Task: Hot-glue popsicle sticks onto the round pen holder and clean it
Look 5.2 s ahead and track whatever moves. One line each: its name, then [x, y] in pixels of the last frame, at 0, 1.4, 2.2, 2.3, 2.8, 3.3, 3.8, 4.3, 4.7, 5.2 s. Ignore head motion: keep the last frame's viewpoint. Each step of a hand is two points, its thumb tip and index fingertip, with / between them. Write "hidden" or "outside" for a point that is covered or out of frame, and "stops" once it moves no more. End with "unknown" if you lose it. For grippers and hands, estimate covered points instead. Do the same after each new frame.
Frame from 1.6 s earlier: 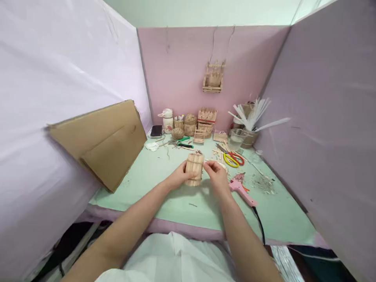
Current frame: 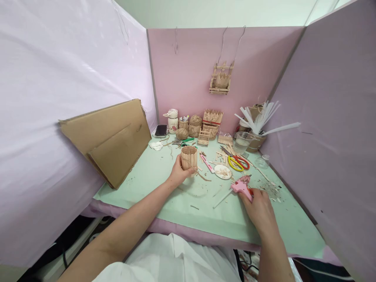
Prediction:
pink hot glue gun: [243, 189] [211, 185] [211, 185] [210, 185] [214, 183] [217, 181] [219, 181] [241, 183] [251, 190] [251, 190]
right hand: [242, 190]/[247, 188] [205, 191]/[204, 187] [205, 190]/[204, 187] [205, 190]/[205, 187] [207, 188]/[206, 184] [210, 187]/[207, 186] [211, 187]/[209, 185] [238, 186]/[242, 186] [225, 176]/[224, 171] [202, 165]/[201, 167]

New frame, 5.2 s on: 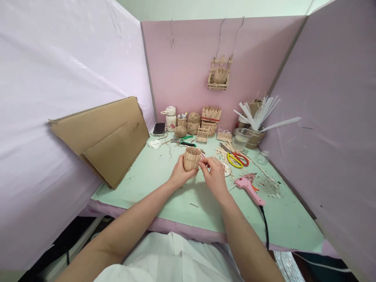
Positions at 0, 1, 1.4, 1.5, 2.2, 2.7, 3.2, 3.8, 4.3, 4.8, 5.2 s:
round popsicle-stick pen holder: [192, 160] [195, 166] [196, 169] [196, 169] [193, 171] [193, 171] [193, 169] [193, 169] [195, 173] [198, 171] [194, 172]
left hand: [197, 169]/[190, 156] [200, 172]/[196, 158] [200, 172]/[200, 163] [199, 171]/[201, 164] [195, 164]/[200, 163] [196, 168]/[198, 159] [195, 166]/[198, 158] [193, 164]/[198, 160] [192, 165]/[201, 164] [193, 160]/[199, 161] [194, 164]/[200, 162]
right hand: [201, 163]/[200, 165] [206, 161]/[206, 165] [206, 161]/[208, 166] [207, 161]/[208, 164] [203, 162]/[205, 162] [199, 166]/[203, 157] [202, 165]/[205, 156] [208, 161]/[208, 160] [206, 161]/[206, 164] [207, 160]/[208, 163] [204, 161]/[205, 164]

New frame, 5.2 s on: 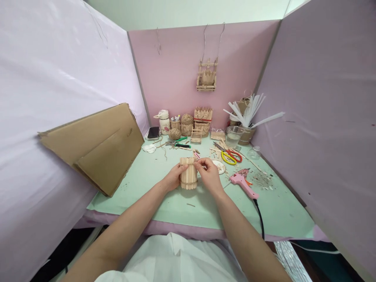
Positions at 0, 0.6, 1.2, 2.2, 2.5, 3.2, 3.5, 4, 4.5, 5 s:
pink hot glue gun: [242, 183] [242, 183] [242, 183] [242, 183] [242, 183] [241, 182] [241, 181] [253, 177] [247, 180] [214, 196]
left hand: [188, 164]/[194, 162] [183, 163]/[192, 163] [187, 166]/[193, 162] [188, 175]/[197, 170] [183, 171]/[194, 166] [181, 174]/[193, 164] [181, 174]/[193, 164] [181, 175]/[193, 164] [181, 176]/[193, 163] [179, 179]/[193, 167]
right hand: [197, 161]/[198, 164] [197, 163]/[198, 165] [197, 162]/[198, 166] [196, 163]/[197, 164] [211, 166]/[213, 163] [239, 189]/[249, 187] [242, 187]/[249, 187] [252, 179]/[252, 181] [241, 184]/[231, 183] [207, 202]/[206, 205]

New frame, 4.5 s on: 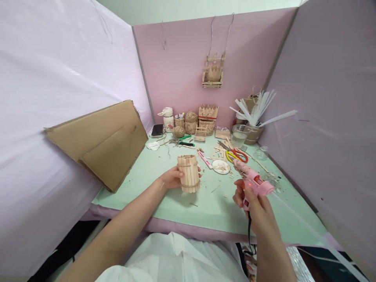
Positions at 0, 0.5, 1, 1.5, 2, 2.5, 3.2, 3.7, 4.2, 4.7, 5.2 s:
pink hot glue gun: [254, 183] [218, 198] [211, 197] [211, 198] [211, 197] [212, 196] [215, 195] [254, 185] [258, 193] stops
left hand: [183, 175]/[196, 162] [182, 178]/[196, 166] [183, 178]/[198, 165] [183, 178]/[198, 165] [183, 178]/[197, 167] [183, 178]/[197, 167] [183, 177]/[197, 166] [181, 170]/[195, 161] [189, 173]/[198, 166] [192, 175]/[199, 163] [194, 177]/[201, 164]
right hand: [246, 186]/[236, 184] [209, 203]/[208, 206] [205, 203]/[204, 205] [205, 202]/[205, 206] [204, 201]/[206, 208] [205, 201]/[209, 208] [208, 199]/[212, 207] [250, 187]/[259, 192] [211, 170]/[212, 168] [202, 167]/[201, 170] [205, 166]/[204, 168]

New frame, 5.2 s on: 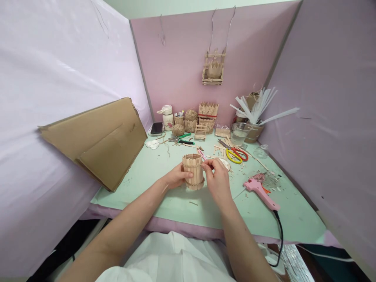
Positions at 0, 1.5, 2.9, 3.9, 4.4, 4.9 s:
round popsicle-stick pen holder: [193, 171] [187, 151] [183, 157] stops
left hand: [194, 176]/[201, 163] [172, 148]/[177, 145] [183, 171]/[181, 155] [176, 162]/[179, 162] [182, 170]/[182, 163] [185, 170]/[184, 158]
right hand: [206, 164]/[204, 167] [194, 152]/[197, 137] [187, 171]/[187, 158] [192, 166]/[188, 163] [186, 169]/[188, 161] unknown

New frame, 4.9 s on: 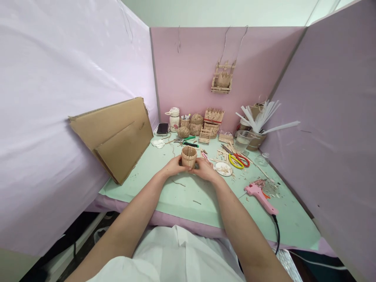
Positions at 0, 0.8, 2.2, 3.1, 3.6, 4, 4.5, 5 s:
left hand: [191, 170]/[189, 158] [190, 167]/[187, 155] [189, 161]/[184, 149] [187, 157]/[191, 152] [192, 167]/[193, 155] [192, 166]/[188, 147] [195, 173]/[190, 152] [197, 171]/[191, 154]

